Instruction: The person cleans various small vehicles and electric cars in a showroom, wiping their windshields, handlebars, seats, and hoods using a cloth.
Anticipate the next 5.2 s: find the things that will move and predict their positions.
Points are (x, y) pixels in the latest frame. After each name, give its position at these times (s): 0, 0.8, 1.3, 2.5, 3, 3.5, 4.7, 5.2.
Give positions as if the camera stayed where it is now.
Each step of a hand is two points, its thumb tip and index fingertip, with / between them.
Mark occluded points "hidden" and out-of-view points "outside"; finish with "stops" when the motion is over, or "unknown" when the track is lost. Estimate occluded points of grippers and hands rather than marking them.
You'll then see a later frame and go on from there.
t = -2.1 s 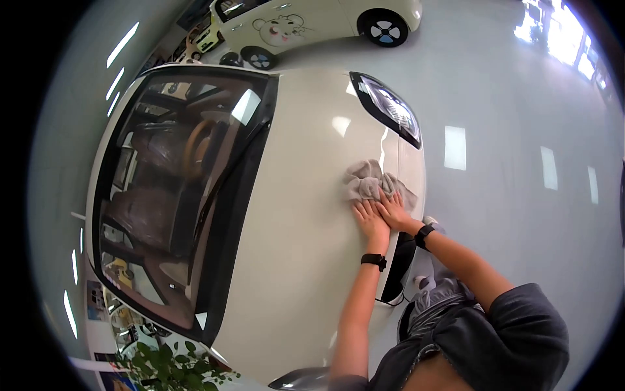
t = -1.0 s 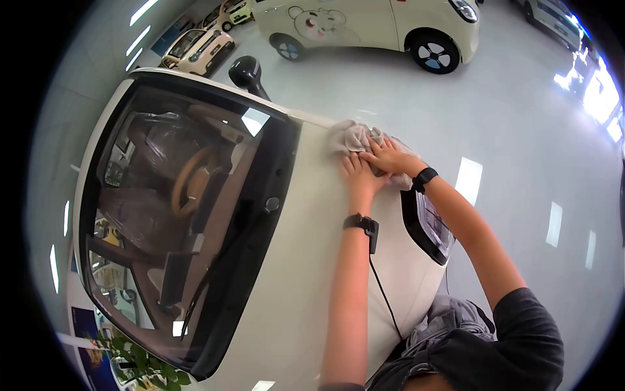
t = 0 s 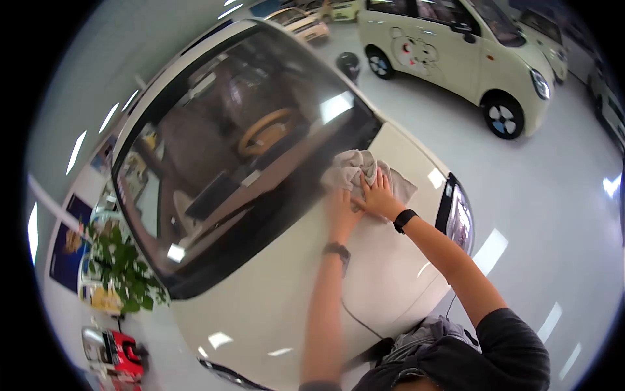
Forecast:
grey cleaning cloth: (365, 178) (255, 284) (244, 308) (334, 231) (445, 216) (407, 275) (291, 335) (422, 236)
left hand: (363, 210)/(348, 189) (265, 310)/(249, 301) (260, 330)/(240, 323) (321, 250)/(303, 241) (434, 239)/(430, 219) (388, 294)/(394, 279) (306, 354)/(288, 346) (409, 264)/(408, 240)
right hand: (354, 201)/(364, 173) (255, 308)/(249, 283) (242, 328)/(231, 308) (336, 257)/(326, 233) (440, 239)/(447, 213) (395, 292)/(410, 267) (302, 359)/(282, 343) (420, 261)/(423, 233)

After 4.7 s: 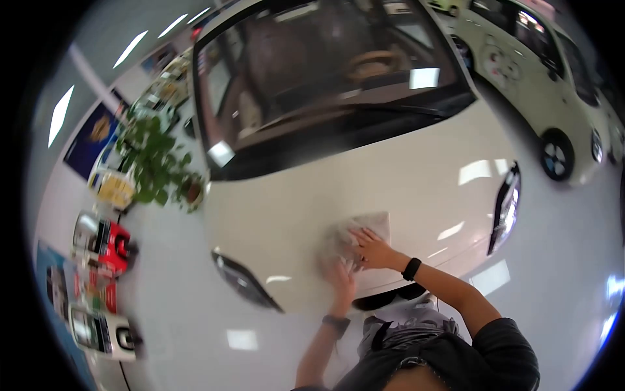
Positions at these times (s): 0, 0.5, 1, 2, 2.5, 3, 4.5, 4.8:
grey cleaning cloth: (352, 241) (490, 194) (470, 251) (277, 279) (367, 271) (458, 270) (560, 242) (577, 217)
left hand: (351, 270)/(337, 255) (474, 213)/(480, 192) (458, 263)/(468, 251) (290, 302)/(277, 292) (363, 295)/(359, 280) (454, 290)/(453, 273) (555, 239)/(557, 236) (575, 218)/(574, 212)
right hand: (358, 268)/(344, 244) (482, 215)/(491, 193) (455, 271)/(469, 258) (287, 298)/(271, 281) (371, 293)/(361, 274) (460, 283)/(460, 273) (567, 248)/(566, 246) (581, 220)/(580, 217)

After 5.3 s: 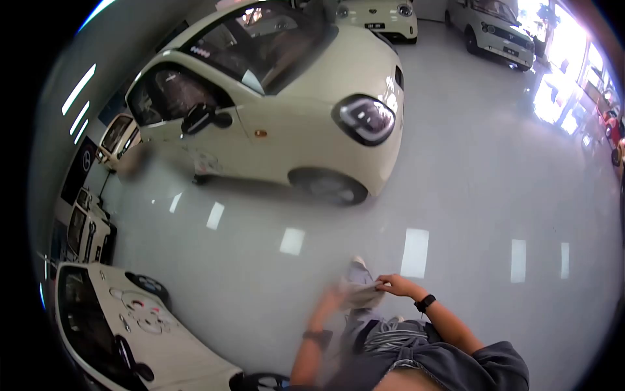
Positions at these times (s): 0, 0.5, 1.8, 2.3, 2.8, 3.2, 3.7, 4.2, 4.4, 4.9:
grey cleaning cloth: (362, 292) (343, 118) (369, 78) (389, 63) (384, 43) (383, 40) (374, 33) (363, 31) (357, 33) (340, 35)
left hand: (347, 291)/(340, 282) (319, 110)/(313, 106) (373, 85)/(363, 80) (394, 63)/(389, 58) (386, 45)/(382, 39) (388, 40)/(382, 34) (376, 30)/(367, 26) (363, 29)/(356, 27) (354, 30)/(348, 29) (337, 36)/(330, 35)
right hand: (379, 288)/(377, 283) (364, 102)/(367, 96) (367, 75)/(361, 70) (395, 60)/(392, 60) (390, 41)/(386, 40) (386, 42)/(381, 40) (378, 38)/(370, 34) (367, 32)/(357, 31) (358, 36)/(349, 36) (342, 36)/(338, 38)

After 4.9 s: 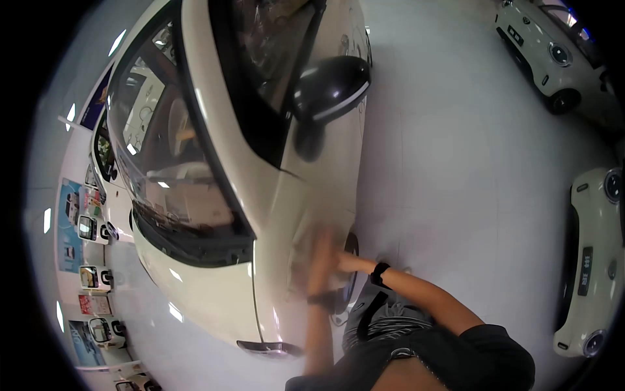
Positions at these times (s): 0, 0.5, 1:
grey cleaning cloth: (316, 262) (373, 153) (467, 69)
left hand: (330, 250)/(328, 227) (378, 150)/(373, 141) (460, 70)/(456, 63)
right hand: (327, 264)/(320, 251) (381, 152)/(372, 153) (467, 52)/(466, 56)

